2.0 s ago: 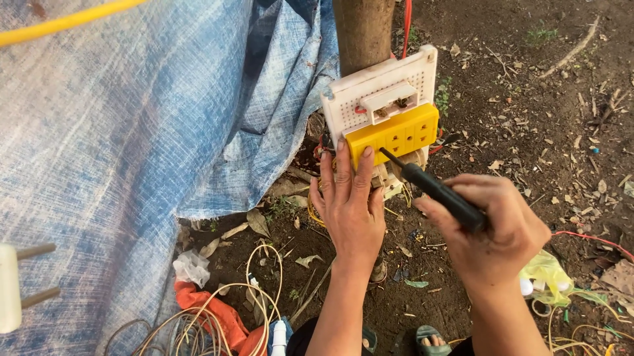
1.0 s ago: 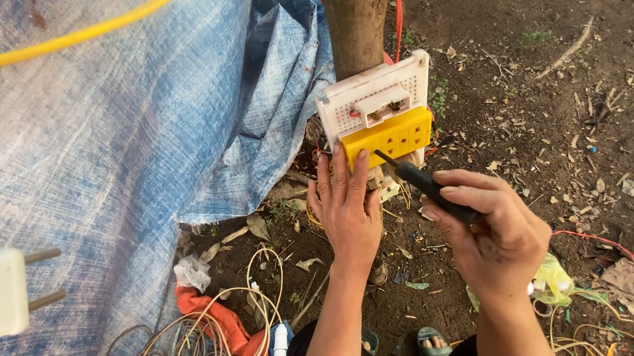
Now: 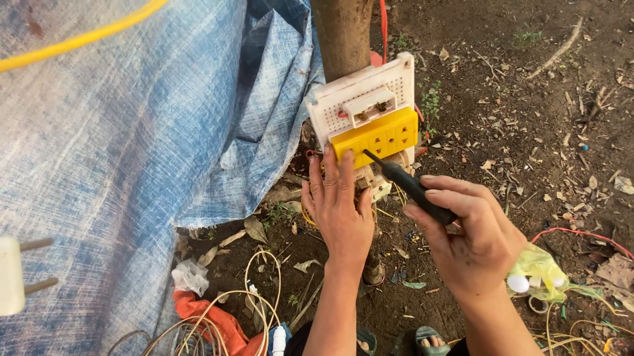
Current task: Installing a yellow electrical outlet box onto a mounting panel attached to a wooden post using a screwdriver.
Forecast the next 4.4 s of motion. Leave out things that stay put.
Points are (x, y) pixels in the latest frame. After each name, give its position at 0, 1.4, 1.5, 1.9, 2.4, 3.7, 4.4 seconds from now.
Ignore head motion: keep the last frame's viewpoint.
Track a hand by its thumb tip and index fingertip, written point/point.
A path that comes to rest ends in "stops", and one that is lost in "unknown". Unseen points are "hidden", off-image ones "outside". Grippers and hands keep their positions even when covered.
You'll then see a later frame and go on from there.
black-handled screwdriver: (411, 188) (408, 189) (405, 190) (418, 192) (434, 208) (415, 216) (412, 216)
left hand: (371, 188)/(343, 156) (380, 184)/(332, 162) (380, 185)/(332, 162) (380, 187)/(331, 164) (378, 190)/(344, 167) (372, 186)/(360, 167) (371, 186)/(359, 166)
right hand: (406, 208)/(431, 198) (406, 214)/(426, 197) (407, 213)/(420, 203) (414, 210)/(445, 195) (448, 219)/(462, 211) (419, 230)/(439, 223) (413, 233)/(432, 207)

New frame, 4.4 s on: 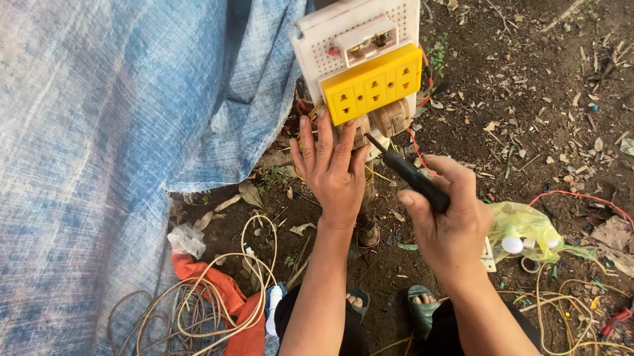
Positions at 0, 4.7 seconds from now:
black-handled screwdriver: (410, 173) (491, 261)
left hand: (366, 143)/(353, 119) (472, 286)/(491, 279)
right hand: (410, 192)/(433, 163) (488, 263)/(489, 261)

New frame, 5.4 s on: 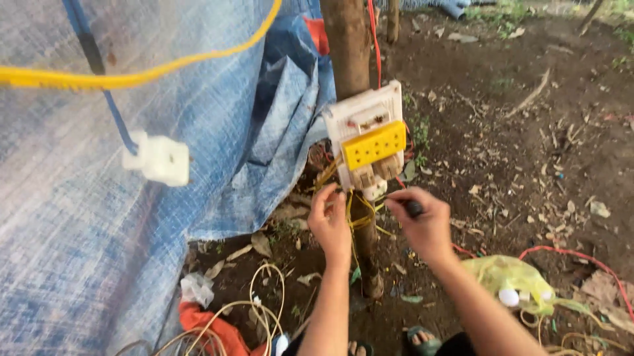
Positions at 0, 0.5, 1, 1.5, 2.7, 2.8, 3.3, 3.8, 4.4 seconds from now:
black-handled screwdriver: (411, 207) (386, 198) (390, 202) (396, 201) (393, 198) (393, 198) (384, 191) (392, 190) (390, 194)
left hand: (340, 195)/(335, 186) (363, 193)/(349, 171) (372, 191)/(352, 178) (368, 190)/(353, 172) (367, 190)/(350, 171) (368, 189)/(350, 170) (362, 188)/(349, 169) stops
right hand: (389, 204)/(388, 199) (365, 191)/(363, 189) (371, 194)/(370, 191) (372, 196)/(374, 191) (373, 186)/(375, 187) (373, 186)/(376, 186) (360, 182)/(371, 182) (364, 189)/(372, 187) (366, 190)/(373, 189)

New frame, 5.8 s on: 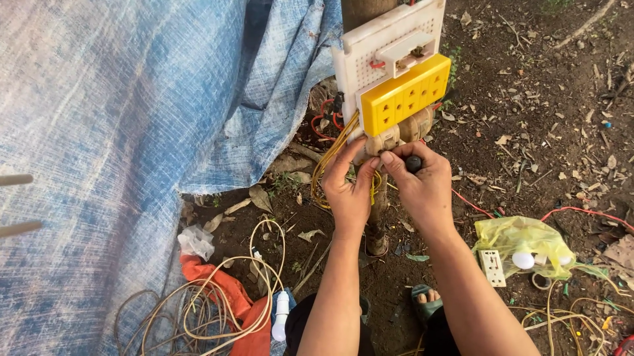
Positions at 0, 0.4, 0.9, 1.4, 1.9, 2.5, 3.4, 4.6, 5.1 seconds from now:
black-handled screwdriver: (413, 163) (424, 165) (464, 187) (437, 187) (431, 189) (427, 189) (428, 182) (419, 193) (421, 191)
right hand: (384, 153)/(386, 160) (394, 166)/(395, 165) (480, 191)/(466, 175) (448, 201)/(445, 188) (420, 205)/(437, 194) (430, 201)/(436, 187) (434, 212)/(450, 196) (417, 210)/(432, 200) (417, 212)/(438, 205)

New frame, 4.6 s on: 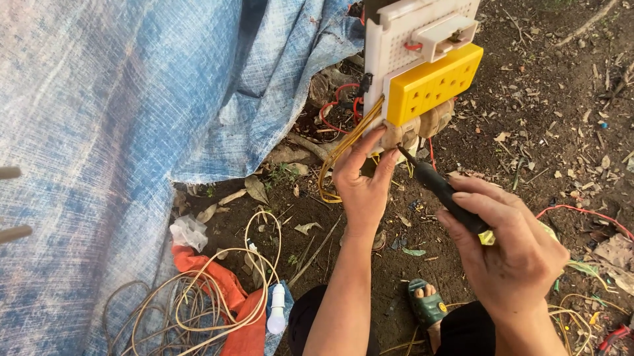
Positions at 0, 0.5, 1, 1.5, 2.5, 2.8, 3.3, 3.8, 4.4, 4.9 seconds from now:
black-handled screwdriver: (444, 191) (445, 188) (456, 187) (456, 186) (447, 184) (444, 186) (453, 188) (448, 185) stops
right hand: (441, 209)/(459, 199) (439, 211)/(464, 204) (453, 193)/(471, 192) (449, 192)/(471, 191) (444, 197)/(459, 184) (439, 195)/(454, 181) (452, 197)/(463, 185) (446, 193)/(458, 183) (449, 197)/(465, 186) (445, 196)/(459, 181)

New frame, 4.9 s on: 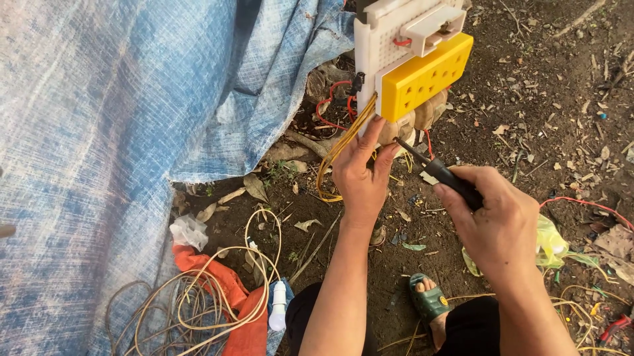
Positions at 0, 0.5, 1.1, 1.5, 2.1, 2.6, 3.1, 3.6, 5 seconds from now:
black-handled screwdriver: (443, 175) (439, 172) (442, 173) (442, 173) (438, 173) (441, 160) (437, 163) (433, 165) (433, 167)
right hand: (442, 189)/(456, 173) (442, 178)/(448, 167) (437, 185)/(455, 171) (436, 187)/(452, 168) (434, 185)/(436, 170) (443, 168)/(448, 153) (434, 180)/(428, 169) (430, 180)/(427, 169) (431, 182)/(434, 154)

